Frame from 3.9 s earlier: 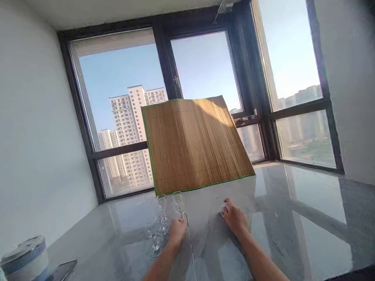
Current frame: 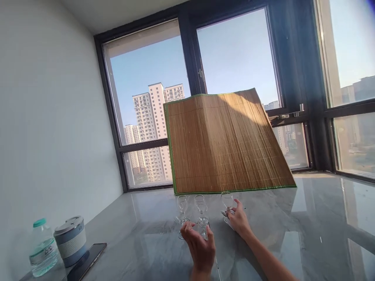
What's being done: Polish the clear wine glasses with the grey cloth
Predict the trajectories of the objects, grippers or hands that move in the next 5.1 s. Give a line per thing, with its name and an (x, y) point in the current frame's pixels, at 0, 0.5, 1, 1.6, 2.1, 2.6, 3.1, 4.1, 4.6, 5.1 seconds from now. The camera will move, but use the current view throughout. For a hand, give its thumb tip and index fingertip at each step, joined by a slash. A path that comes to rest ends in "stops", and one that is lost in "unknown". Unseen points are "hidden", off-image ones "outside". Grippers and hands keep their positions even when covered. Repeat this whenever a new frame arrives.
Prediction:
clear wine glass: (202, 217) (202, 217) (203, 216) (212, 222) (222, 224) (208, 218) (220, 212) (234, 216) (236, 212) (236, 212)
clear wine glass: (182, 220) (182, 220) (182, 220) (182, 220) (182, 220) (182, 220) (182, 220) (180, 218) (180, 215) (183, 209)
grey cloth: (229, 214) (233, 211) (227, 212) (223, 209) (229, 220) (218, 230) (218, 222) (233, 233) (233, 231) (226, 233)
left hand: (202, 227)/(196, 224) (206, 223)/(194, 215) (209, 221)/(200, 212) (216, 231)/(211, 214) (224, 231)/(217, 216) (206, 221)/(203, 209) (199, 221)/(193, 209) (181, 221)/(174, 216) (182, 221)/(176, 215) (190, 222)/(188, 213)
right hand: (227, 209)/(232, 198) (232, 208)/(239, 197) (229, 205)/(237, 200) (223, 207)/(223, 191) (227, 213)/(221, 197) (209, 223)/(210, 208) (217, 217)/(221, 203) (238, 231)/(233, 218) (240, 231)/(233, 222) (228, 233)/(223, 219)

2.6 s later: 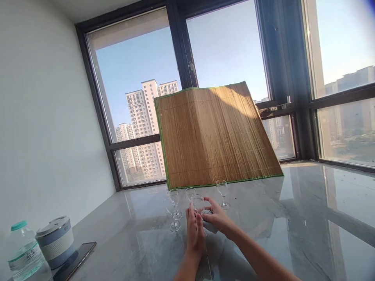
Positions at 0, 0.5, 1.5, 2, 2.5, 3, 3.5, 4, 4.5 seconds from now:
clear wine glass: (199, 209) (209, 203) (224, 206) (225, 202) stops
clear wine glass: (173, 214) (173, 214) (172, 212) (173, 209) (175, 203) (197, 219) (202, 219) (207, 217) (221, 215)
grey cloth: (209, 221) (209, 213) (224, 223) (224, 221) (217, 223) (205, 226) (212, 220) (215, 220) (217, 226)
left hand: (197, 213)/(194, 202) (190, 213)/(184, 202) (173, 215)/(167, 211) (175, 215)/(168, 210) (182, 215)/(180, 207) (196, 223)/(203, 217) (194, 223)/(201, 212) (200, 217)/(201, 210) (197, 214)/(201, 210)
right hand: (200, 215)/(201, 200) (208, 208)/(212, 195) (228, 221)/(224, 209) (230, 221)/(225, 212) (219, 223)/(215, 210) (207, 229)/(198, 220) (213, 218)/(213, 207) (213, 216)/(217, 203) (220, 223)/(221, 207)

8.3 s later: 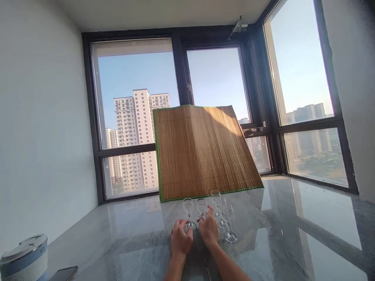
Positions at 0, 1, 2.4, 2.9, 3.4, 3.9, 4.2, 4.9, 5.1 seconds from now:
clear wine glass: (189, 213) (188, 215) (190, 222) (200, 221) (209, 220) (203, 216) (205, 217) (203, 215) (201, 215)
grey cloth: (200, 225) (197, 226) (200, 225) (237, 257) (256, 213) (243, 212) (242, 214) stops
left hand: (189, 227)/(190, 223) (188, 227)/(182, 213) (189, 225)/(192, 224) unknown
right hand: (204, 215)/(207, 206) (203, 225)/(203, 211) (201, 219)/(201, 208) (233, 256)/(232, 218) (250, 213)/(259, 190) (244, 209)/(246, 198) (243, 211)/(245, 200) stops

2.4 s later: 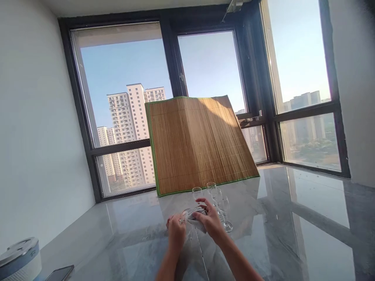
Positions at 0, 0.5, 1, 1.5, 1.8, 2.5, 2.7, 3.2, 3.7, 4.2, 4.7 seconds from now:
clear wine glass: (198, 199) (198, 199) (198, 199) (198, 199) (198, 199) (198, 199) (198, 199) (198, 199) (198, 199) (198, 199) (192, 209)
clear wine glass: (187, 216) (196, 215) (205, 213) (199, 210) (201, 210) (200, 208) (198, 208) (172, 208) (167, 206) stops
grey cloth: (196, 219) (230, 251) (250, 205) (240, 202) (239, 204) stops
right hand: (196, 213)/(197, 202) (227, 249)/(224, 213) (245, 204)/(253, 181) (241, 199)/(242, 188) (240, 201)/(242, 190) (239, 202)/(240, 192) stops

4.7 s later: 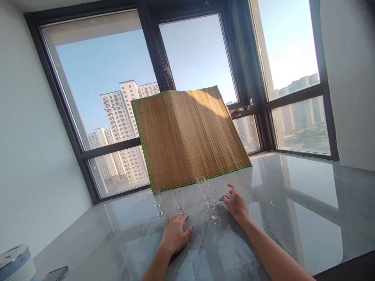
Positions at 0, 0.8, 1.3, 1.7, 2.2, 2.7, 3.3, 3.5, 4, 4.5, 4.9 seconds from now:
clear wine glass: (207, 196) (207, 196) (207, 196) (207, 196) (207, 196) (207, 196) (204, 198) (190, 205) (170, 212) stops
clear wine glass: (213, 206) (213, 206) (206, 206) (191, 211) (168, 203) (166, 201) stops
clear wine glass: (179, 205) (155, 214) stops
grey cloth: (225, 197) (227, 220) (214, 228) (197, 229) (173, 218) (199, 221) (206, 215) (190, 226) (174, 228) (202, 207) (202, 207)
left hand: (190, 226)/(188, 217) (161, 230)/(162, 222) (157, 229)/(161, 230) (157, 230)/(161, 229) stops
right hand: (227, 195)/(228, 185) (221, 204)/(223, 205) (208, 216)/(210, 213) (193, 217)/(193, 220) (173, 208)/(173, 210) (198, 208)/(199, 212) (206, 204)/(206, 206) (190, 213)/(191, 215) (173, 217)/(175, 216) (205, 197)/(209, 195) (205, 198)/(205, 198)

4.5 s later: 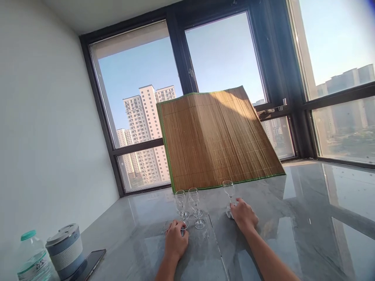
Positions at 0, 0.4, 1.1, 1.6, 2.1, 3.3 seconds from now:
left hand: (183, 231)/(187, 228) (184, 231)/(187, 227) (184, 231)/(187, 228) (184, 231)/(187, 228) (184, 231)/(187, 228) (91, 270)/(81, 263)

